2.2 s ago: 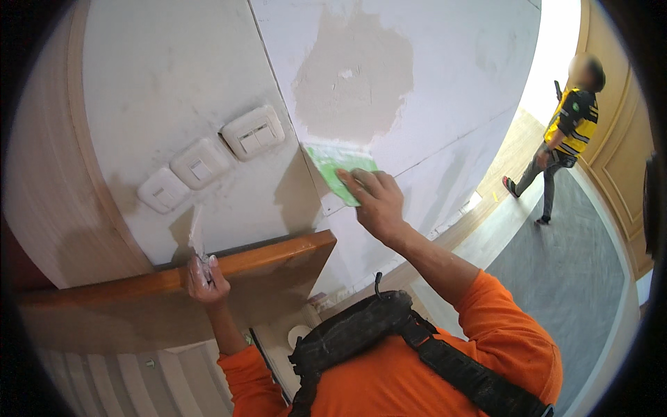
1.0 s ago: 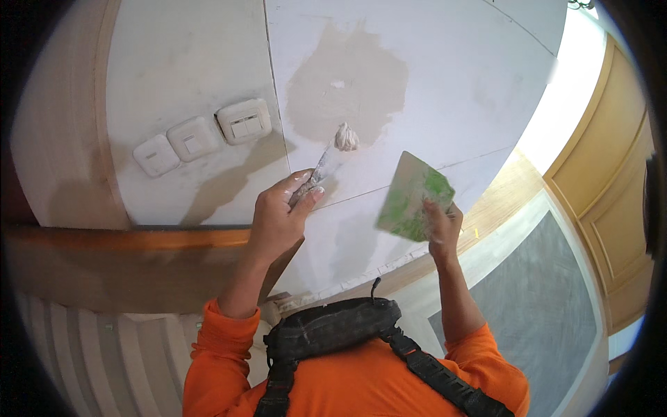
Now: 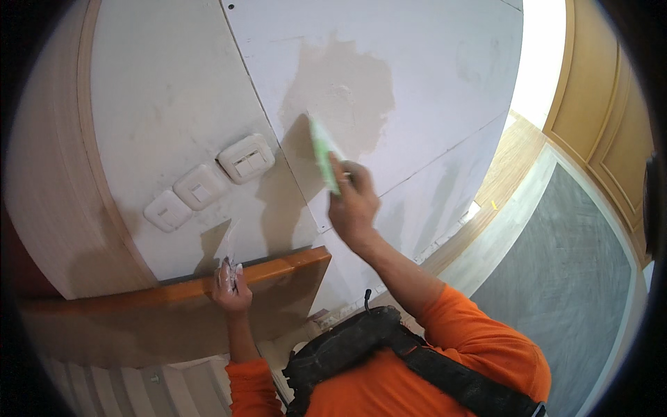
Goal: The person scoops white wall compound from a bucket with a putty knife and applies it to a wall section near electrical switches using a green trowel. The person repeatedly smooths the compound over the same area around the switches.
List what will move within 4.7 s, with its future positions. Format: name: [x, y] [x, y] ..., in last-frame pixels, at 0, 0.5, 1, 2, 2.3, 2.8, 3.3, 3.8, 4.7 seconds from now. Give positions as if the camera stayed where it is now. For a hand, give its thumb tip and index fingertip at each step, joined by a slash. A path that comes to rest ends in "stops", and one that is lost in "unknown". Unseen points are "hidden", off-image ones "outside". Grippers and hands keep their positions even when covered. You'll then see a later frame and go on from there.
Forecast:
green plastic trowel: [324, 152] [357, 119] [357, 148] [325, 124] [377, 57] [342, 161] [343, 42] [369, 182] [380, 185]
metal putty knife: [227, 255] [227, 256] [228, 254] [224, 256] [226, 255] [227, 253] [223, 256] [224, 254] [316, 230]
left hand: [235, 270]/[226, 261] [237, 268]/[228, 259] [235, 269]/[225, 261] [232, 272]/[223, 264] [234, 270]/[224, 263] [234, 269]/[224, 262] [231, 270]/[221, 262] [233, 270]/[223, 262] [314, 256]/[318, 267]
right hand: [340, 180]/[334, 150] [382, 148]/[358, 118] [377, 164]/[353, 157] [350, 148]/[351, 122] [384, 76]/[357, 50] [363, 182]/[337, 172] [368, 40]/[342, 30] [389, 190]/[375, 180] [390, 204]/[389, 183]

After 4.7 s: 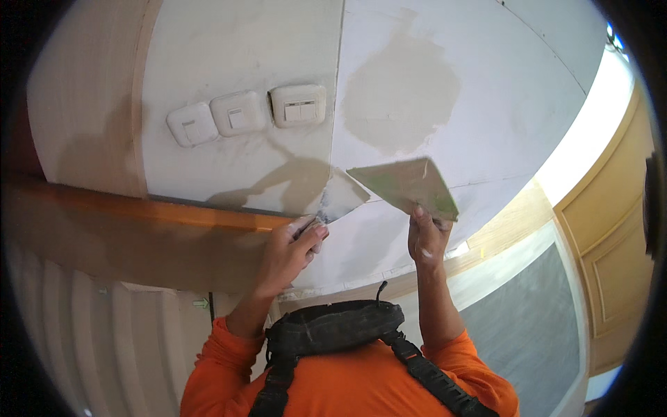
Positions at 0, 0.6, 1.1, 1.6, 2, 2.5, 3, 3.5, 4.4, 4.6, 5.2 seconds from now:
green plastic trowel: [409, 187] [414, 198] [401, 234] [422, 115] [440, 146] [438, 98] [411, 85] [437, 11] [405, 101] [427, 106] [423, 37]
metal putty knife: [333, 203] [370, 200] [347, 198] [188, 177] [195, 177] [195, 179] [192, 178] [191, 178] [187, 178] [186, 178] [179, 179]
left hand: [322, 227]/[321, 240] [354, 218]/[354, 227] [310, 219]/[331, 202] [191, 197]/[183, 186] [196, 200]/[186, 189] [199, 200]/[190, 190] [195, 199]/[187, 189] [193, 201]/[186, 194] [191, 201]/[182, 193] [190, 202]/[181, 193] [186, 202]/[178, 193]
right hand: [411, 208]/[417, 188] [423, 209]/[420, 199] [428, 228]/[417, 223] [406, 139]/[426, 121] [430, 153]/[436, 149] [424, 125]/[439, 99] [405, 128]/[415, 99] [461, 41]/[444, 18] [420, 121]/[402, 104] [433, 131]/[422, 102] [455, 65]/[438, 41]

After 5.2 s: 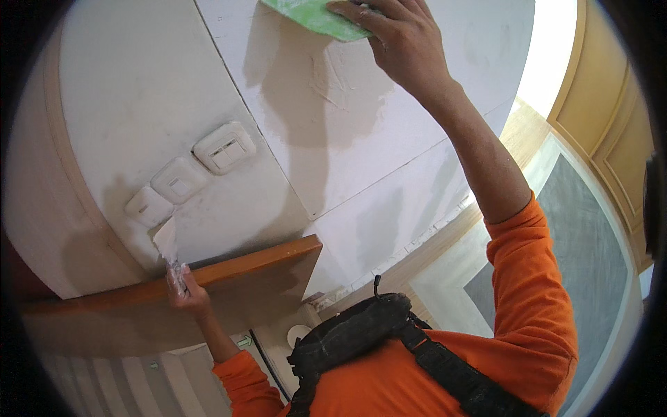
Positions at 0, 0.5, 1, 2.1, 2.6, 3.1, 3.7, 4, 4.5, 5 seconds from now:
green plastic trowel: [321, 14] [373, 113] [369, 133] [342, 30] [342, 146] [330, 27] [428, 84] [326, 135] [379, 168] [397, 199]
metal putty knife: [169, 250] [169, 247] [166, 248] [168, 250] [172, 246] [169, 247] [168, 244] [170, 243] [293, 232] [336, 220]
left hand: [183, 268]/[173, 262] [182, 265]/[173, 260] [180, 267]/[170, 263] [182, 268]/[173, 263] [184, 265]/[173, 260] [183, 265]/[173, 260] [182, 264]/[173, 259] [183, 263]/[175, 259] [289, 259]/[297, 264] [323, 252]/[329, 254]
right hand: [371, 26]/[338, 9] [385, 129]/[374, 109] [379, 149]/[368, 136] [366, 23]/[329, 6] [359, 165]/[337, 150] [367, 36]/[334, 21] [429, 109]/[426, 94] [342, 170]/[336, 141] [392, 193]/[390, 175] [412, 202]/[403, 193]

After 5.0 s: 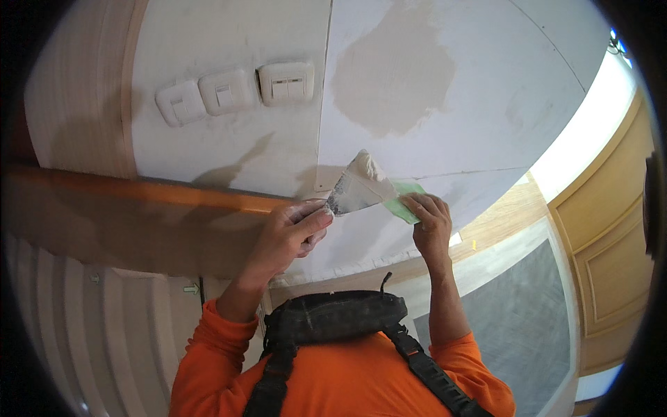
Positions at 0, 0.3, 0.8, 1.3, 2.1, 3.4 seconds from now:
green plastic trowel: [402, 200] [384, 227] [382, 122] [390, 124] [365, 77] [378, 85]
metal putty knife: [352, 190] [349, 190] [187, 148] [191, 209] [193, 208] [185, 211]
left hand: [329, 213]/[332, 219] [307, 204]/[325, 188] [184, 171]/[178, 157] [193, 189]/[181, 192] [191, 186]/[181, 192] [183, 188]/[176, 194]
right hand: [414, 208]/[410, 197] [411, 222]/[400, 217] [381, 147]/[386, 136] [379, 146]/[393, 120] [360, 114]/[364, 80] [401, 110]/[375, 87]

